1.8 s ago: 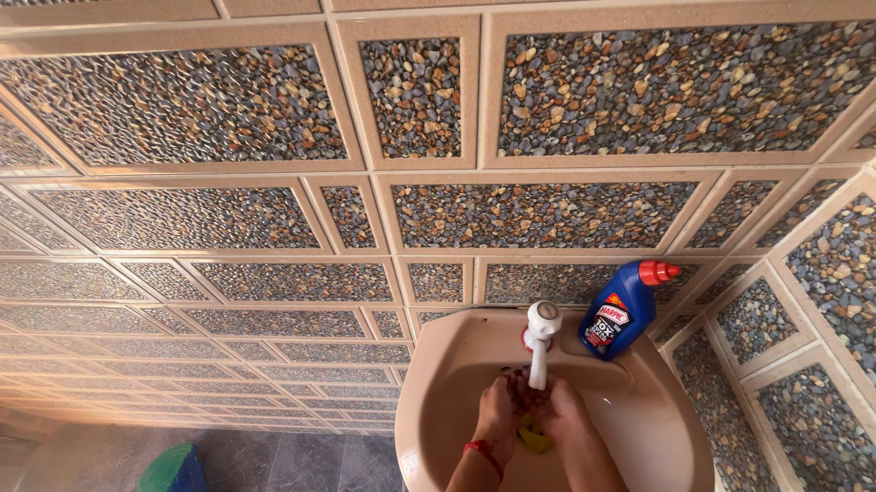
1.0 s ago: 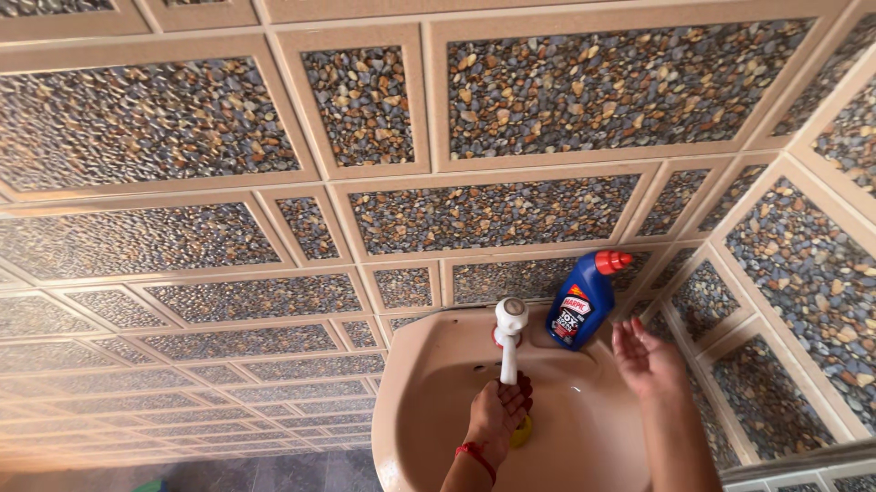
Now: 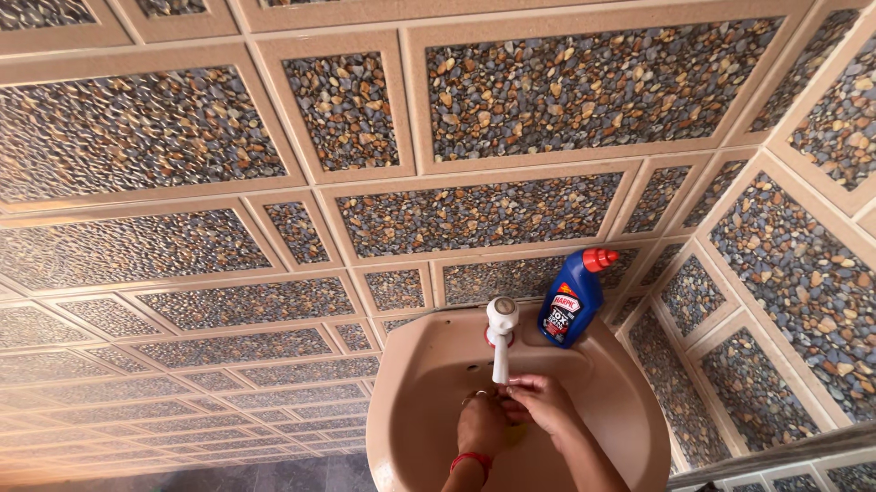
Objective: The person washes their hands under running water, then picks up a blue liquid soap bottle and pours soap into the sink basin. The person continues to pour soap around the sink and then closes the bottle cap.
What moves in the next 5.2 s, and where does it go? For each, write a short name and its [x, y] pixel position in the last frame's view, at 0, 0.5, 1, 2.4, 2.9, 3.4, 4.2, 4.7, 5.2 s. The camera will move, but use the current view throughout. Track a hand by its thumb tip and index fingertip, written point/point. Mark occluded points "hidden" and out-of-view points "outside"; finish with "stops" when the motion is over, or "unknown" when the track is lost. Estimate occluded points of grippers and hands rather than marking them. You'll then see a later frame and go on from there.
blue cleaner bottle: [568, 302] [568, 302] [568, 302] [568, 308] [577, 335] [515, 375] [523, 421] [531, 390] [534, 386]
red bottle cap: [598, 258] [598, 258] [598, 258] [596, 265] [598, 304] [511, 346] [490, 359] [495, 334] [502, 323]
yellow cloth: [515, 435] [508, 414] [500, 390] [458, 346] [447, 345] stops
left hand: [507, 412]/[497, 402] [508, 419]/[499, 414] [493, 393]/[490, 377] [469, 351]/[447, 321] [552, 363]/[514, 311] [534, 380]/[513, 350] [530, 366]/[532, 334] [523, 334]/[535, 333] [523, 322]/[530, 323]
right hand: [509, 388]/[501, 382] [509, 386]/[505, 378] [501, 330]/[486, 296] [564, 308]/[592, 286] [571, 346]/[595, 323] [529, 420]/[553, 361] [520, 431]/[516, 414] [521, 397]/[527, 372] [518, 392]/[530, 367]

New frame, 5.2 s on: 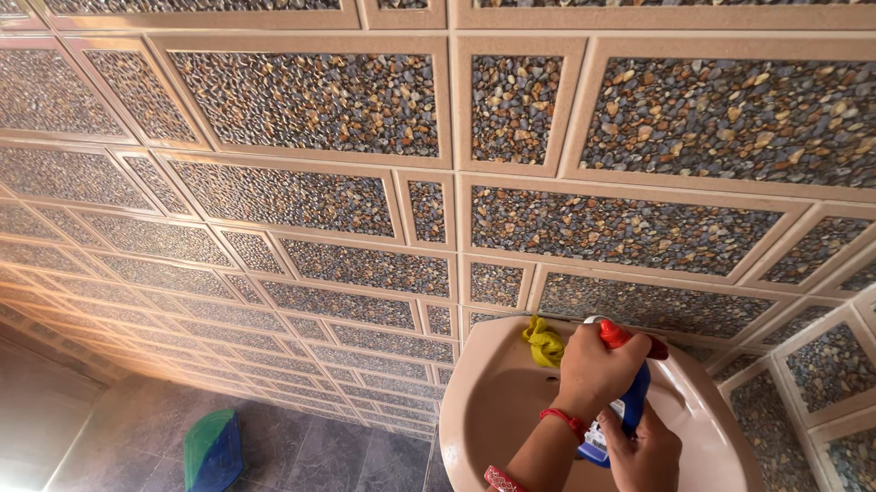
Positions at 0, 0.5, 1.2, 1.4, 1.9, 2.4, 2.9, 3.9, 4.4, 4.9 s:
blue cleaner bottle: [620, 409] [611, 423] [618, 408] [618, 408] [608, 433] [624, 418] [663, 404] [685, 438] [673, 431] [663, 427]
red bottle cap: [613, 333] [620, 339] [601, 329] [598, 335] [598, 353] [610, 356] [674, 341] [709, 377] [696, 371] [689, 366]
left hand: [641, 337]/[644, 341] [642, 362]/[681, 331] [624, 332]/[646, 330] [620, 331]/[641, 327] [645, 371]/[663, 350] [647, 362]/[655, 358] [621, 362]/[635, 320] [614, 348]/[591, 336] [611, 347]/[598, 329] [607, 347]/[593, 324]
right hand: [604, 410]/[620, 388] [603, 423]/[593, 402] [588, 410]/[604, 401] [586, 413]/[610, 390] [589, 442]/[576, 425] [598, 419]/[611, 399] [639, 393]/[651, 384] [663, 419]/[679, 418] [650, 412]/[662, 417] [641, 406]/[656, 414]

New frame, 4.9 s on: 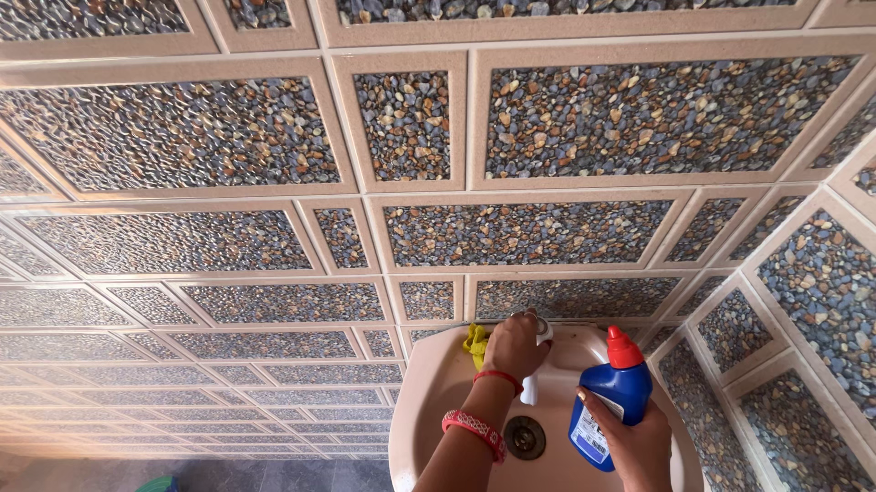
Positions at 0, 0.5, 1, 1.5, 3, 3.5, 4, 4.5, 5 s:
blue cleaner bottle: [608, 411] [609, 413] [594, 424] [581, 416] [643, 384] [636, 388] [623, 383] [635, 377] [617, 372]
red bottle cap: [621, 348] [619, 348] [592, 357] [554, 348] [481, 353] [485, 413] [485, 403] [534, 394] [535, 403]
left hand: [548, 343]/[533, 322] [560, 347]/[534, 320] [605, 379]/[610, 366] [572, 356]/[569, 350] [495, 350]/[493, 350] [496, 421]/[484, 399] [498, 408]/[472, 381] [553, 392]/[536, 374] [544, 402]/[536, 382]
right hand: [585, 396]/[600, 400] [585, 398]/[598, 401] [573, 417]/[588, 393] [566, 436]/[578, 412] [658, 419]/[691, 404] [646, 412]/[684, 397] [632, 403]/[665, 389] [643, 397]/[675, 380] [625, 387]/[656, 370]

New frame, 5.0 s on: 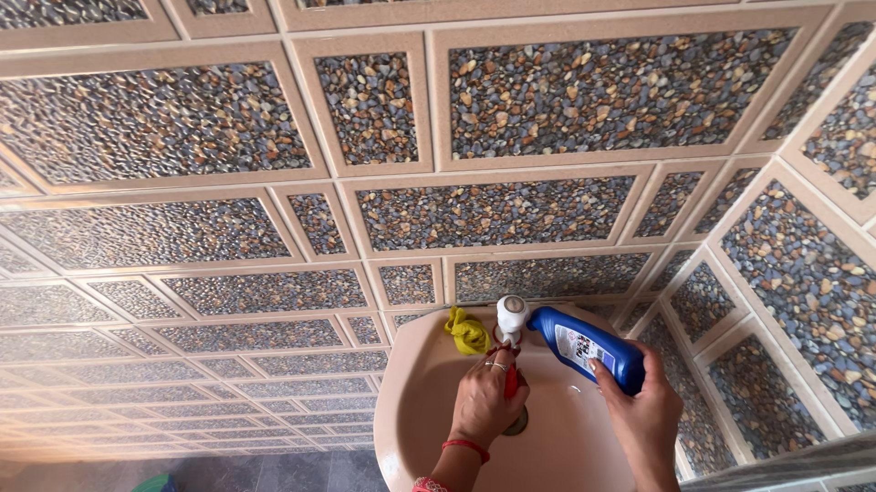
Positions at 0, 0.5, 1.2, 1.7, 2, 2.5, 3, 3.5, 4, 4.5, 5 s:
blue cleaner bottle: [589, 348] [587, 347] [599, 343] [622, 349] [624, 352] [644, 352] [669, 364] [697, 390] [694, 437] [722, 464] outside
red bottle cap: [511, 383] [511, 383] [511, 384] [511, 386] [512, 386] [512, 384] [514, 383] [520, 399] [497, 450] [500, 467] [520, 483]
left hand: [520, 382]/[511, 363] [520, 382]/[511, 362] [520, 384]/[511, 365] [521, 385]/[510, 366] [521, 383]/[511, 366] [521, 384]/[511, 366] [522, 382]/[514, 364] [526, 396]/[516, 374] [510, 446]/[497, 415] [509, 470]/[494, 432] [532, 479]/[519, 458]
right hand: [596, 363]/[625, 345] [596, 360]/[622, 341] [608, 356]/[634, 341] [632, 362]/[660, 348] [634, 366]/[663, 351] [655, 367]/[685, 355] [677, 381]/[712, 368] [704, 408]/[742, 392] [699, 454]/[748, 444] [727, 487]/[779, 478] outside

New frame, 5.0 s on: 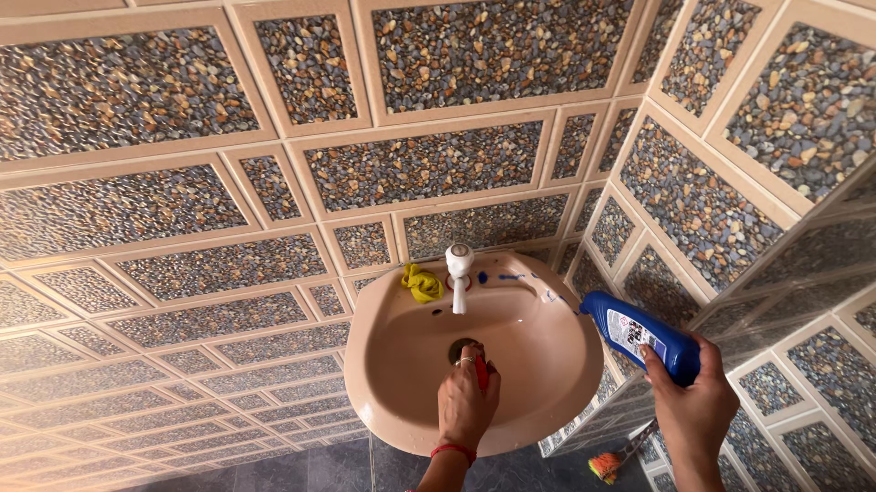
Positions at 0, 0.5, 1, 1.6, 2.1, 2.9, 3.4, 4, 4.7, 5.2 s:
blue cleaner bottle: [641, 336] [649, 359] [650, 371] [645, 384] [625, 390] [589, 394] [565, 398] [524, 397] [542, 422] [560, 446]
red bottle cap: [482, 372] [491, 379] [485, 386] [478, 392] [467, 393] [447, 391] [435, 394] [405, 403] [409, 414] [416, 420]
left hand: [490, 367]/[479, 354] [500, 374]/[487, 361] [495, 384]/[482, 374] [487, 390]/[473, 379] [475, 392]/[461, 382] [456, 388]/[444, 381] [445, 388]/[433, 379] [414, 397]/[403, 384] [420, 408]/[408, 394] [427, 415]/[417, 397]
right hand: [647, 352]/[678, 337] [657, 375]/[688, 359] [665, 385]/[690, 366] [658, 397]/[685, 369] [639, 401]/[657, 371] [602, 399]/[617, 368] [580, 403]/[594, 372] [541, 398]/[552, 370] [564, 429]/[572, 392] [581, 458]/[597, 423]

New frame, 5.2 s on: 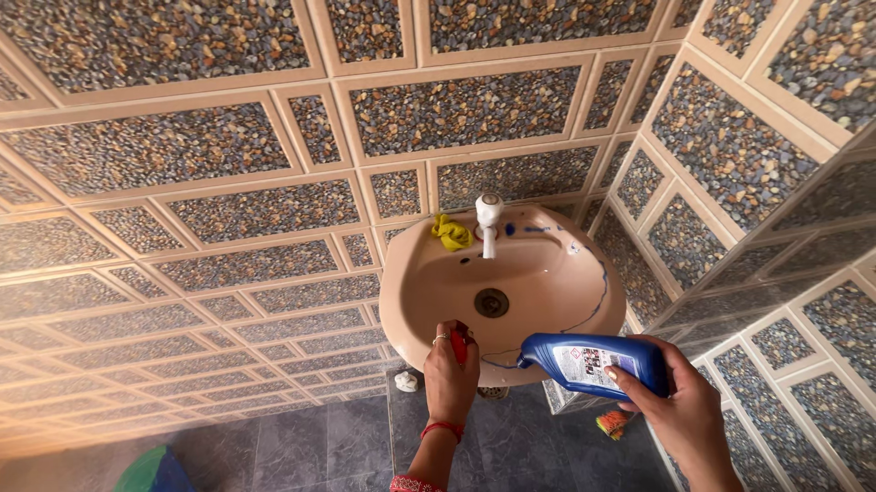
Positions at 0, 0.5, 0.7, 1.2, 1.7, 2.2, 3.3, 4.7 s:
blue cleaner bottle: [595, 365] [620, 370] [629, 368] [652, 361] [672, 351] [689, 336] [609, 330] [543, 333]
red bottle cap: [458, 346] [470, 343] [473, 344] [478, 342] [484, 341] [485, 340] [444, 344] [412, 351]
left hand: [469, 341]/[459, 325] [480, 339]/[470, 323] [484, 339]/[475, 324] [489, 341]/[479, 325] [493, 338]/[483, 324] [494, 336]/[485, 322] [453, 339]/[446, 326] [421, 342]/[413, 335]
right hand: [617, 373]/[630, 345] [642, 380]/[655, 351] [651, 377]/[665, 348] [676, 371]/[691, 346] [693, 357]/[710, 338] [712, 343]/[733, 329] [648, 337]/[645, 334] [565, 330]/[570, 308]

